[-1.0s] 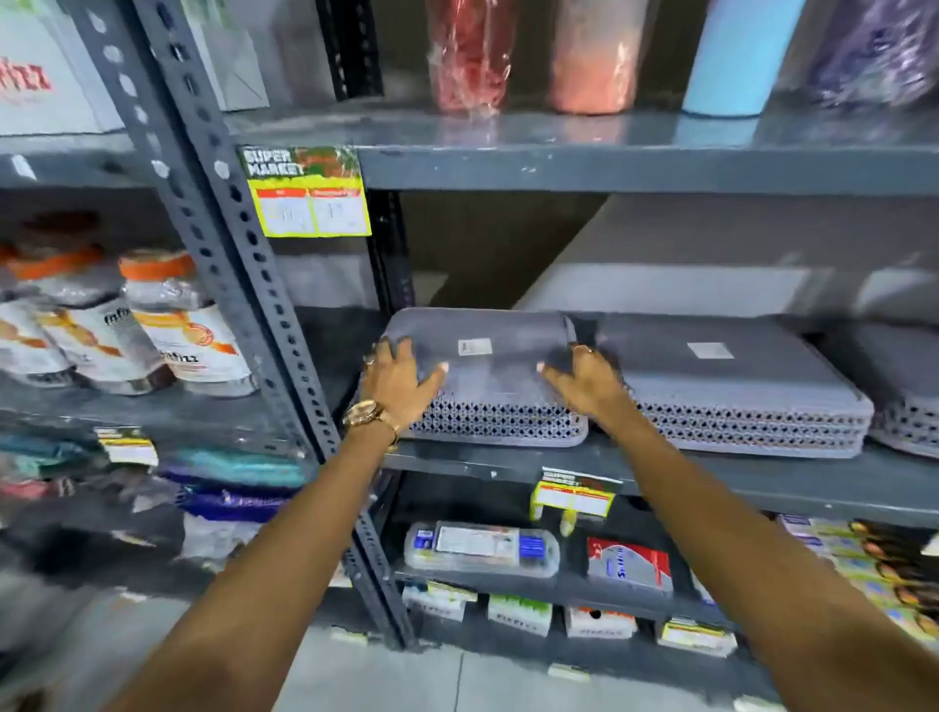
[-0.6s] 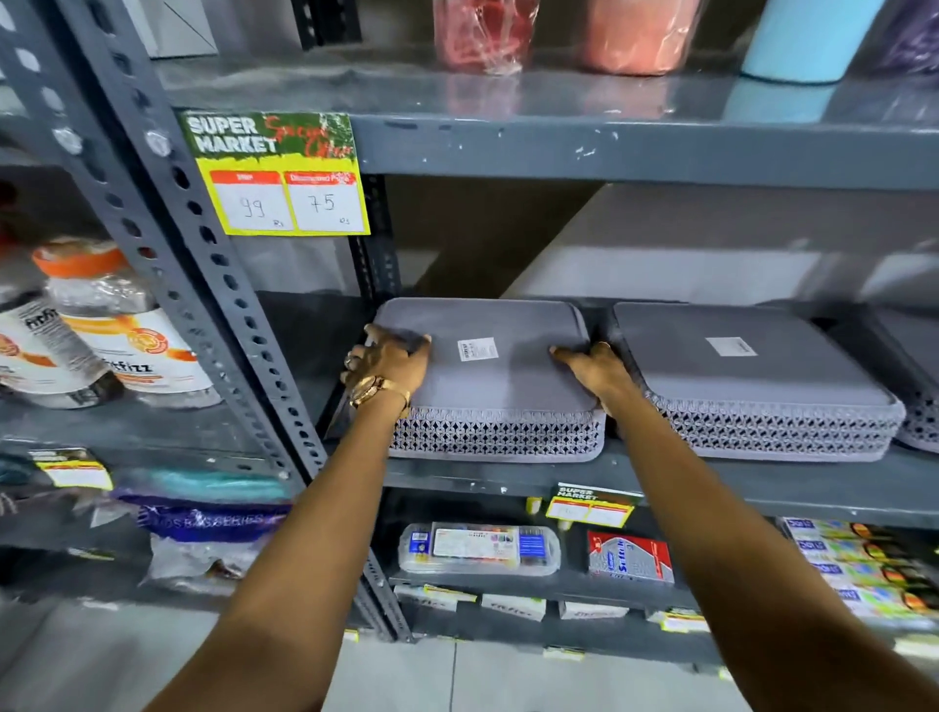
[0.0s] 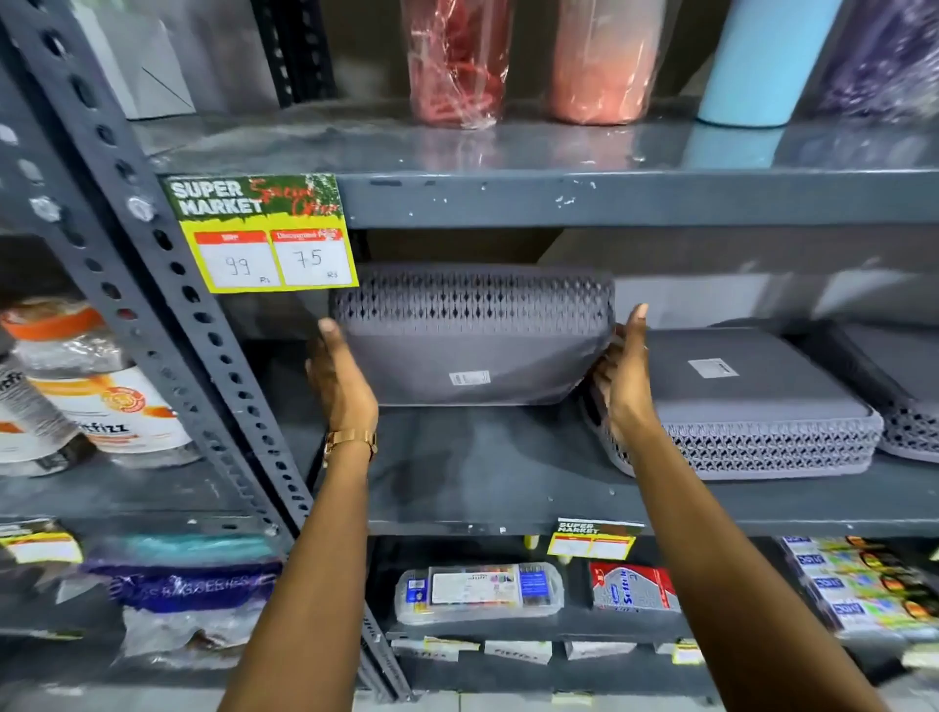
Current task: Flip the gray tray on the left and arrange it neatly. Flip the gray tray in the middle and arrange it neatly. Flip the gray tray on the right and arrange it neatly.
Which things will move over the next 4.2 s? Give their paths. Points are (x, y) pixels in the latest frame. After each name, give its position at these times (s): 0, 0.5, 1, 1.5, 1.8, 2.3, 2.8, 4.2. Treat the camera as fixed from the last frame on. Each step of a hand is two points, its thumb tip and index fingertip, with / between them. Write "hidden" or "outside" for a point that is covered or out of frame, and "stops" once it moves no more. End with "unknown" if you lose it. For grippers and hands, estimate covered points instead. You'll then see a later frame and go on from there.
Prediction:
gray perforated plastic tray: (469, 338) (476, 400) (468, 407) (407, 409) stops
gray perforated plastic tray: (741, 401) (741, 401) (741, 401) (733, 400) (729, 401) (764, 334) (779, 363) (720, 399)
gray perforated plastic tray: (892, 385) (892, 385) (892, 385) (892, 385) (892, 385) (892, 385) (892, 385) outside
left hand: (319, 320)/(321, 325) (359, 392)/(341, 401) (415, 406)/(374, 376) (689, 361)/(666, 350) (682, 371)/(630, 367) (695, 290)/(623, 301) (699, 323)/(641, 340) outside/(873, 348)
right hand: (642, 300)/(615, 321) (571, 369)/(583, 368) (570, 394)/(589, 399) (780, 355)/(791, 364) (798, 368)/(811, 373) (928, 267)/(875, 285) outside/(891, 339) outside

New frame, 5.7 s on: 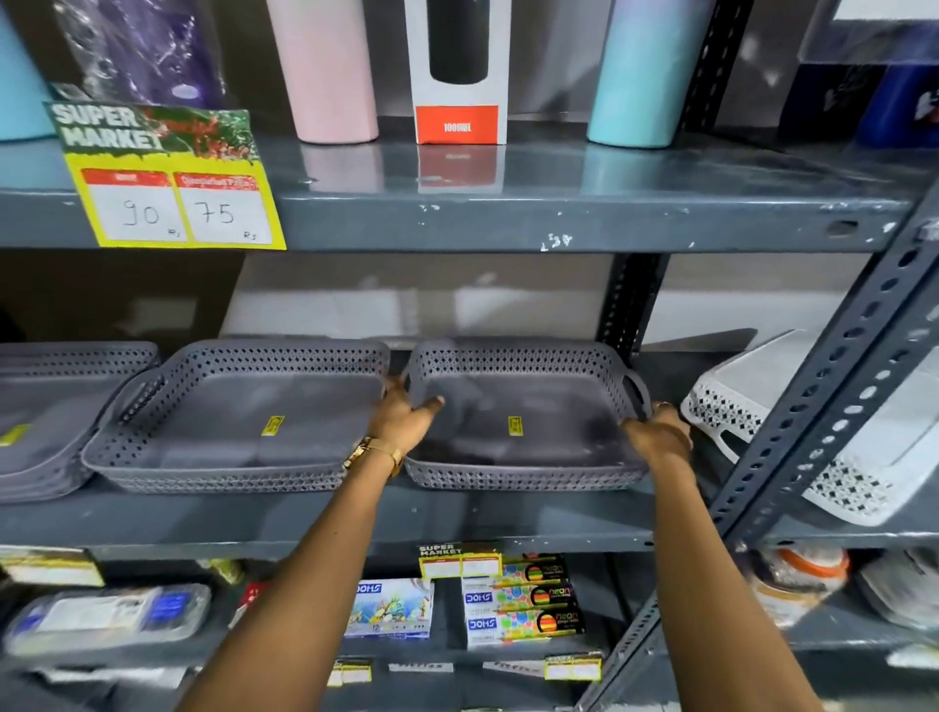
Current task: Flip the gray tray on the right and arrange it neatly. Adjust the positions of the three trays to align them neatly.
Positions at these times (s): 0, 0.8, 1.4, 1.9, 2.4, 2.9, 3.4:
gray perforated plastic tray: (51, 418) (51, 418) (75, 403) (54, 409) (3, 443) outside outside
gray perforated plastic tray: (249, 415) (254, 417) (266, 394) (258, 412) (248, 448) (242, 446) (226, 452)
gray perforated plastic tray: (521, 414) (498, 419) (485, 394) (486, 418) (496, 452) (489, 452) (471, 463)
left hand: (442, 395)/(400, 369) (130, 426)/(74, 387) (129, 408)/(135, 387) (117, 428)/(122, 400) (96, 466)/(99, 432) (95, 463)/(101, 427) (91, 440)/(76, 432)
right hand: (626, 423)/(639, 420) (354, 424)/(393, 426) (377, 400)/(399, 396) (381, 427)/(399, 418) (388, 458)/(404, 454) (381, 455)/(402, 451) (346, 437)/(408, 431)

